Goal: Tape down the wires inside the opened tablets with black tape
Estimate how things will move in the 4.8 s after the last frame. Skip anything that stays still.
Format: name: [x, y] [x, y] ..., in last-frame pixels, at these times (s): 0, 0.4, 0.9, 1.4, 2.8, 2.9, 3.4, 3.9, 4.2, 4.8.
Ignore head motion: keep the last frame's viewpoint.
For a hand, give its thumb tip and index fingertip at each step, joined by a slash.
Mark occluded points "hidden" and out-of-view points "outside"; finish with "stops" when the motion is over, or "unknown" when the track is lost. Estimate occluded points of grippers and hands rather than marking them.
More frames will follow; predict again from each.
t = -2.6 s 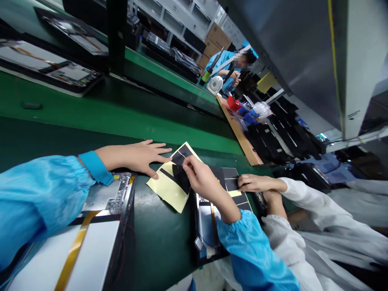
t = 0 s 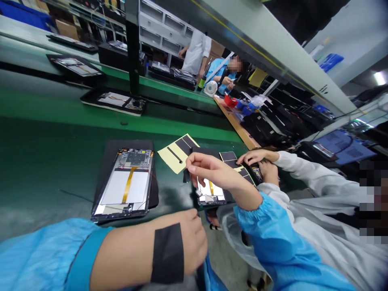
large black tape patch: [168, 254] [124, 202] [134, 196] [140, 195] [71, 234] [80, 238] [99, 237] [111, 225] [99, 232] [97, 205]
small black tape piece: [187, 175] [188, 190] [187, 191] [186, 192] [107, 173] [111, 175] [161, 200] [167, 188] [157, 191] [160, 188]
small black tape scrap: hidden hidden hidden hidden [169, 174] [175, 172] [167, 169] [167, 157] [174, 165] [171, 178]
opened tablet on black foam pad: [127, 183] [127, 183] [127, 183] [127, 183] [130, 180] [135, 180] [135, 178] [138, 170] stops
left hand: [201, 244]/[200, 238] [175, 185]/[180, 178] [182, 192]/[182, 183] [185, 194]/[184, 191] [118, 199]/[107, 173] [123, 201]/[110, 175] [138, 211]/[158, 203] [147, 196]/[163, 185] [144, 202]/[154, 187] [134, 195]/[156, 186]
right hand: [186, 169]/[190, 172] [194, 179]/[189, 181] [192, 180]/[188, 181] [190, 184]/[193, 186] [153, 202]/[171, 178] [160, 195]/[175, 176] [165, 182]/[166, 170] [171, 173]/[170, 158] [175, 181]/[177, 165] [167, 202]/[172, 178]

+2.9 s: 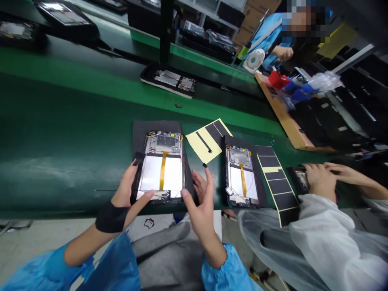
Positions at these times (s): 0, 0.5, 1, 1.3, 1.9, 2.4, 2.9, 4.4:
large black tape patch: [112, 218] [128, 222] [139, 215] [127, 221] [126, 189] [128, 178] [127, 178] [131, 218]
small black tape piece: [139, 158] [188, 194] [198, 185] [187, 186] [188, 180] [189, 175] [187, 173] [180, 178]
small black tape scrap: [205, 165] [195, 160] [201, 149] [206, 157] [199, 170] [196, 170] [190, 159] [185, 177]
opened tablet on black foam pad: [162, 167] [162, 164] [165, 156] stops
left hand: [150, 186]/[138, 157] [164, 200]/[185, 197] [175, 189]/[194, 181] [171, 195]/[185, 182] [160, 182]/[184, 178] [159, 176]/[185, 173] [160, 175]/[183, 173] [163, 190]/[176, 180]
right hand: [187, 188]/[204, 169] [193, 174]/[194, 160] [205, 169]/[204, 150] [206, 178]/[209, 158] [193, 196]/[200, 170] [188, 191]/[198, 172] [178, 190]/[188, 159] [193, 182]/[188, 180]

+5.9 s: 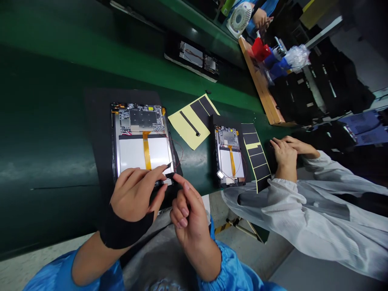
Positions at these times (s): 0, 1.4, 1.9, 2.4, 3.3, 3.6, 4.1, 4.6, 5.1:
large black tape patch: [123, 229] [111, 199] [116, 191] [102, 203] [107, 219] [87, 192] [141, 129] [138, 137] [143, 134]
small black tape piece: [169, 166] [179, 173] [179, 171] [177, 169] [181, 183] [171, 142] hidden hidden hidden
short black tape strip: hidden hidden hidden hidden hidden [217, 142] [187, 157] [182, 155] [177, 152]
left hand: [162, 179]/[168, 168] [154, 179]/[174, 172] [157, 177]/[176, 171] [147, 179]/[176, 169] [174, 185]/[172, 185] [166, 160]/[169, 149] [172, 136]/[183, 138] [168, 135]/[191, 132] [168, 139]/[190, 139]
right hand: [184, 182]/[175, 177] [173, 190]/[169, 176] [171, 198]/[169, 176] [169, 195]/[168, 174] [191, 185]/[192, 188] [219, 158]/[218, 145] [176, 180]/[189, 157] [175, 183]/[178, 159] [174, 181]/[176, 159]

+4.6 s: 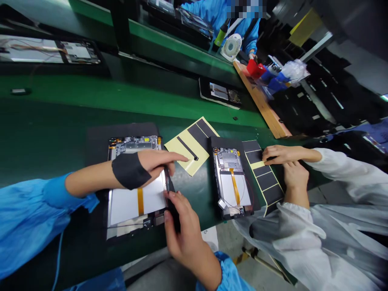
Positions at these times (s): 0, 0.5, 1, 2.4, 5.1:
large black tape patch: [130, 171] [136, 166] [138, 163] [144, 165] hidden
short black tape strip: [176, 185] [170, 183] [164, 180] [165, 180] hidden
left hand: [161, 164]/[185, 160] [162, 168]/[185, 167] [160, 163]/[181, 161] [170, 169]/[182, 167] unknown
right hand: [169, 217]/[169, 193] [168, 216]/[167, 193] [167, 183]/[167, 181] [169, 186]/[166, 179] unknown

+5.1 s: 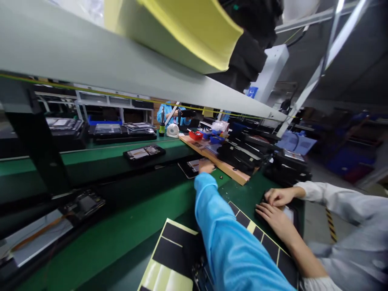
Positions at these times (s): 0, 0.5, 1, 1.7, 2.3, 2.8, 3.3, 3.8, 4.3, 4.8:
small black tape piece: hidden hidden [62, 286] hidden hidden outside outside outside hidden hidden
opened tablet on black foam pad: hidden [196, 165] [183, 198] outside outside outside stops

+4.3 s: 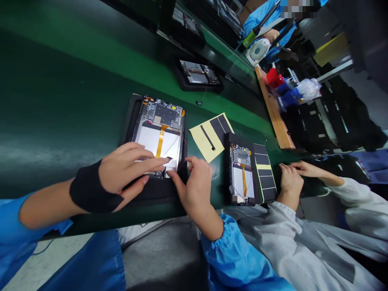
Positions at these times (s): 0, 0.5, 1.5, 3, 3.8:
large black tape patch: [93, 190] [105, 218] [118, 202] [119, 202] [111, 203]
small black tape piece: [169, 159] [168, 168] [173, 167] [168, 168] [168, 171]
left hand: [144, 174]/[168, 165] [153, 184]/[166, 169] [162, 179]/[173, 167] [164, 172]/[167, 168] [162, 176]/[171, 171]
right hand: [173, 166]/[180, 162] [173, 178]/[168, 172] [180, 167]/[177, 171] [178, 171]/[176, 175] [176, 169]/[176, 174]

